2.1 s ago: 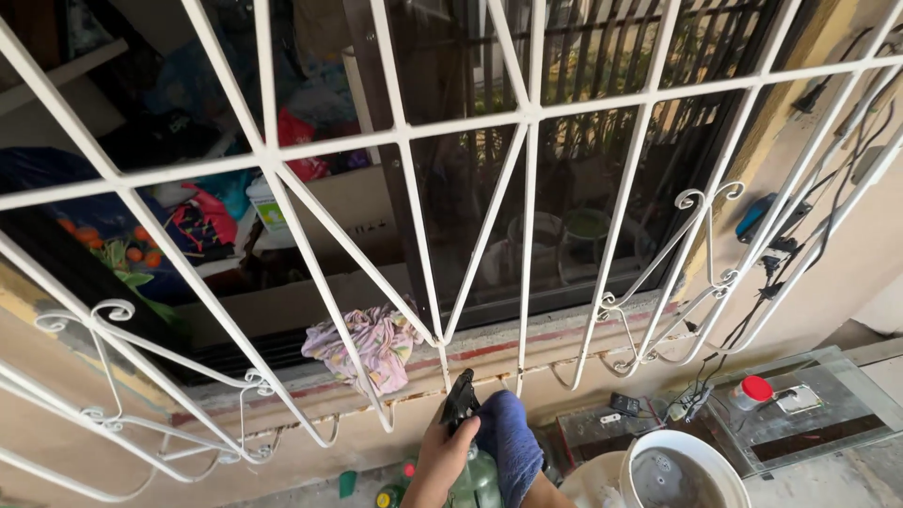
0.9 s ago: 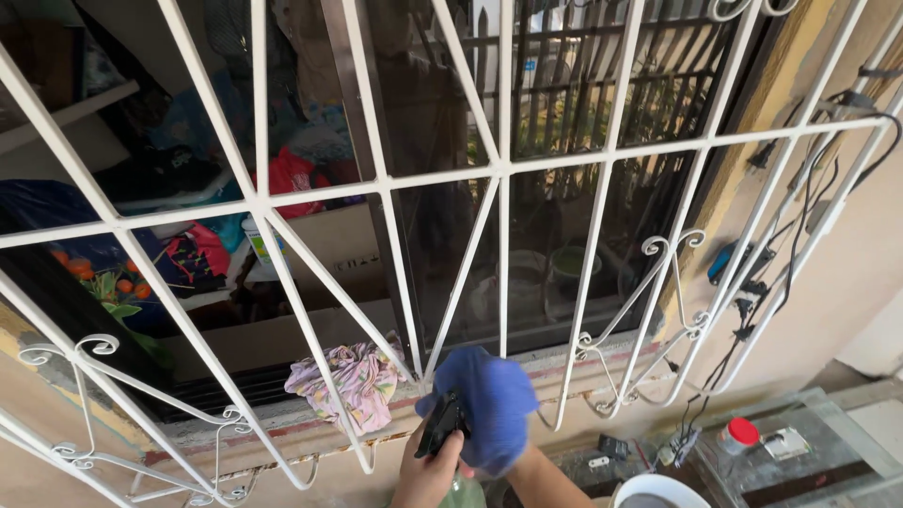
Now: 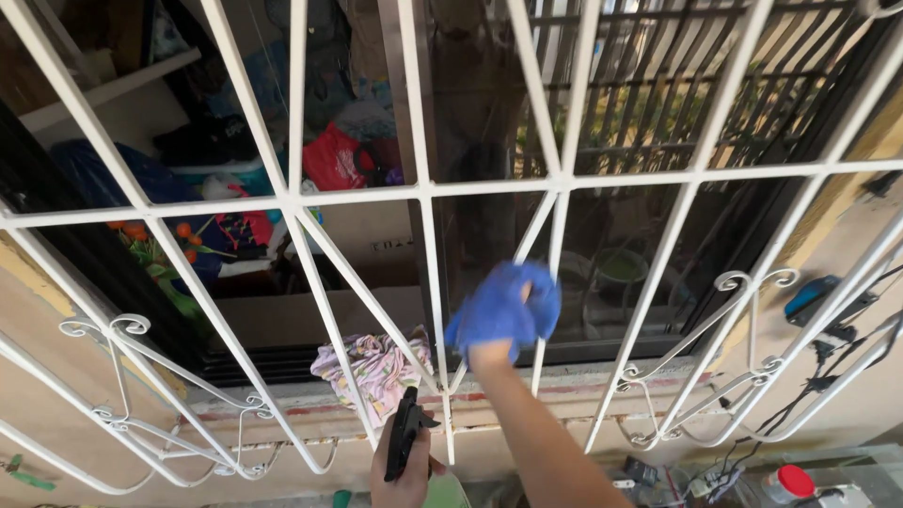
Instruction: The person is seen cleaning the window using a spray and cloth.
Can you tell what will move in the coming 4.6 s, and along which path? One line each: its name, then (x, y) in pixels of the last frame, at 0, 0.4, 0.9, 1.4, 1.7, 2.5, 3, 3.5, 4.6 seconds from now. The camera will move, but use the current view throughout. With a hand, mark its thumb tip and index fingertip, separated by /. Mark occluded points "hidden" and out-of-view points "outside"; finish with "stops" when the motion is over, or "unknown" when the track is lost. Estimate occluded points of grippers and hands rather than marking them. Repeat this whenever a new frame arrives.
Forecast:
green spray bottle with black trigger: (419, 466) (396, 495) outside (372, 504) outside outside outside outside outside
blue cleaning cloth: (505, 306) (467, 409) (444, 260) (479, 356) (388, 281) (474, 446) (528, 468) (461, 402) (476, 480)
left hand: (422, 433)/(418, 409) (406, 485)/(405, 464) (373, 470)/(373, 434) (378, 487)/(378, 460) (375, 486)/(379, 454) (384, 495)/(390, 470) (423, 507)/(420, 481) outside/(403, 503) outside
right hand: (488, 294)/(488, 288) (449, 402)/(454, 399) (443, 248)/(447, 235) (473, 348)/(471, 343) (380, 297)/(400, 290) (495, 441)/(482, 420) (530, 446)/(507, 439) (474, 392)/(460, 381) (475, 450)/(470, 449)

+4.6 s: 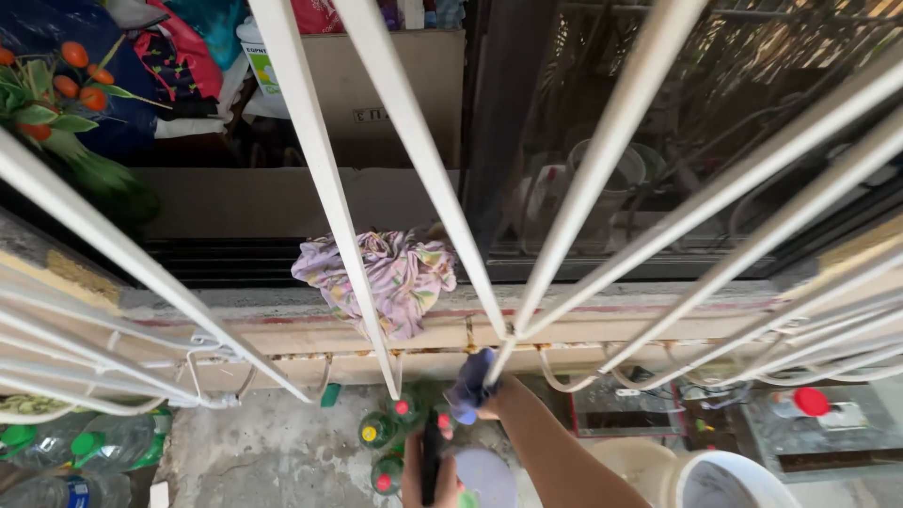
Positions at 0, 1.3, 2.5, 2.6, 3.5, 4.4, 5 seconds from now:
green spray bottle with black trigger: (433, 473) (435, 456) (448, 468) (442, 468) (456, 477) (523, 494) outside
blue cleaning cloth: (473, 385) (488, 398) (532, 366) (544, 382) (563, 359) (736, 310) outside
left hand: (447, 459)/(434, 425) (447, 455)/(442, 430) (462, 472)/(457, 453) (456, 473)/(449, 453) (469, 484)/(465, 463) (534, 441)/(532, 418) outside
right hand: (472, 354)/(468, 353) (507, 376)/(495, 371) (539, 351)/(542, 341) (545, 348)/(551, 334) (547, 378)/(551, 373) (784, 361)/(802, 319) outside

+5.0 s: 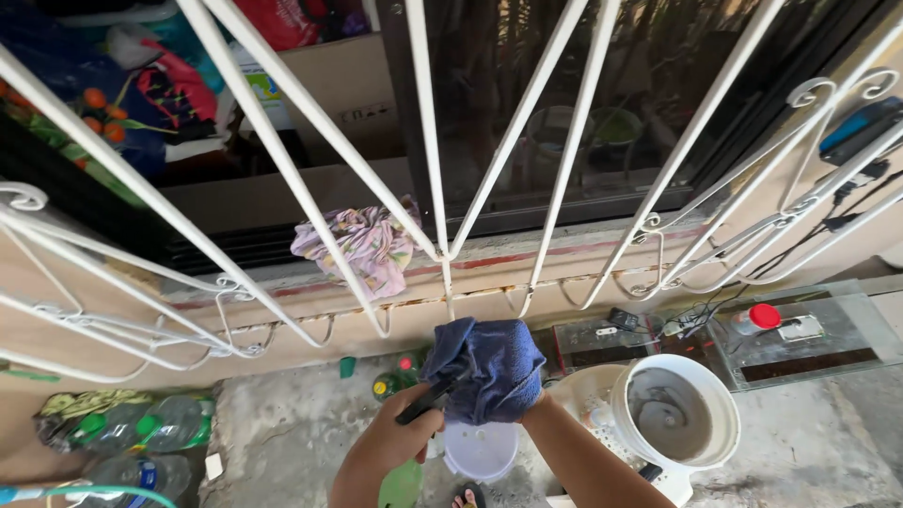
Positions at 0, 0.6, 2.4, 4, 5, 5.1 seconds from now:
green spray bottle with black trigger: (409, 444) (476, 386) (440, 418) (448, 274) (533, 278) (531, 274)
blue cleaning cloth: (487, 368) (566, 276) (522, 304) (499, 226) (599, 230) (584, 233)
left hand: (439, 416)/(441, 399) (490, 357)/(491, 340) (459, 428)/(451, 404) (474, 279)/(468, 257) (556, 279)/(553, 262) (546, 281)/(545, 262)
right hand: (440, 395)/(440, 360) (573, 261)/(552, 253) (530, 286)/(517, 275) (523, 192)/(520, 181) (596, 231)/(620, 204) (590, 226)/(605, 201)

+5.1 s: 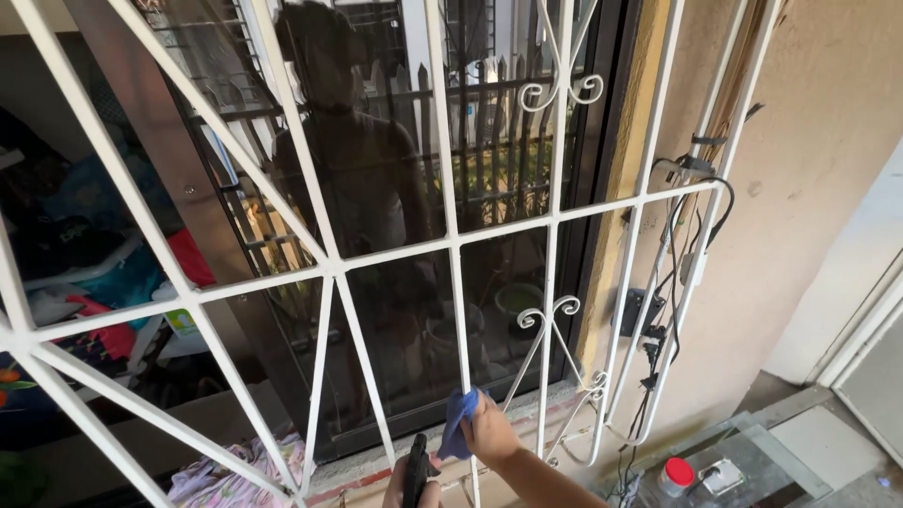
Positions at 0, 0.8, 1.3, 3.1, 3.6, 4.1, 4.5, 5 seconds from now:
green spray bottle with black trigger: (415, 474) (387, 451) (399, 446) hidden hidden (552, 398) (565, 409) (570, 443)
blue cleaning cloth: (459, 421) (467, 238) (547, 240) (640, 191) (615, 327) (600, 261) (593, 390) (594, 399)
left hand: (430, 479)/(428, 458) (405, 451)/(402, 431) (417, 444)/(413, 425) unknown
right hand: (463, 413)/(470, 387) (429, 265)/(442, 246) (506, 227)/(526, 218) (639, 172)/(653, 178) (612, 323)/(616, 308) (619, 241)/(614, 246) (600, 386)/(592, 381) (595, 386)/(588, 392)

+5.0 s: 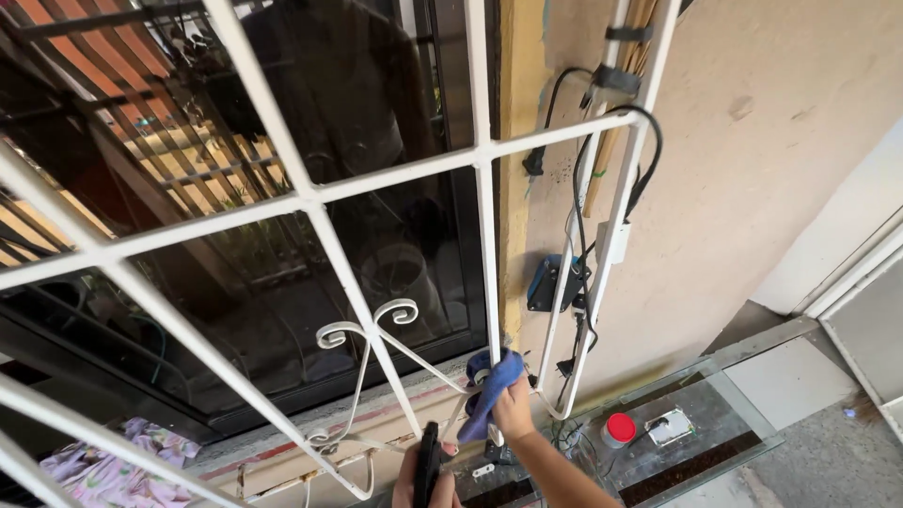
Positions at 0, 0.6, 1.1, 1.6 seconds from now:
green spray bottle with black trigger: (427, 468) (473, 499) outside outside
blue cleaning cloth: (488, 391) (501, 453) (555, 485) (481, 436)
left hand: (445, 471)/(444, 445) outside/(480, 480) outside/(478, 506) outside/(462, 504)
right hand: (491, 375)/(483, 381) (500, 424)/(494, 422) (527, 486)/(528, 469) (482, 411)/(473, 416)

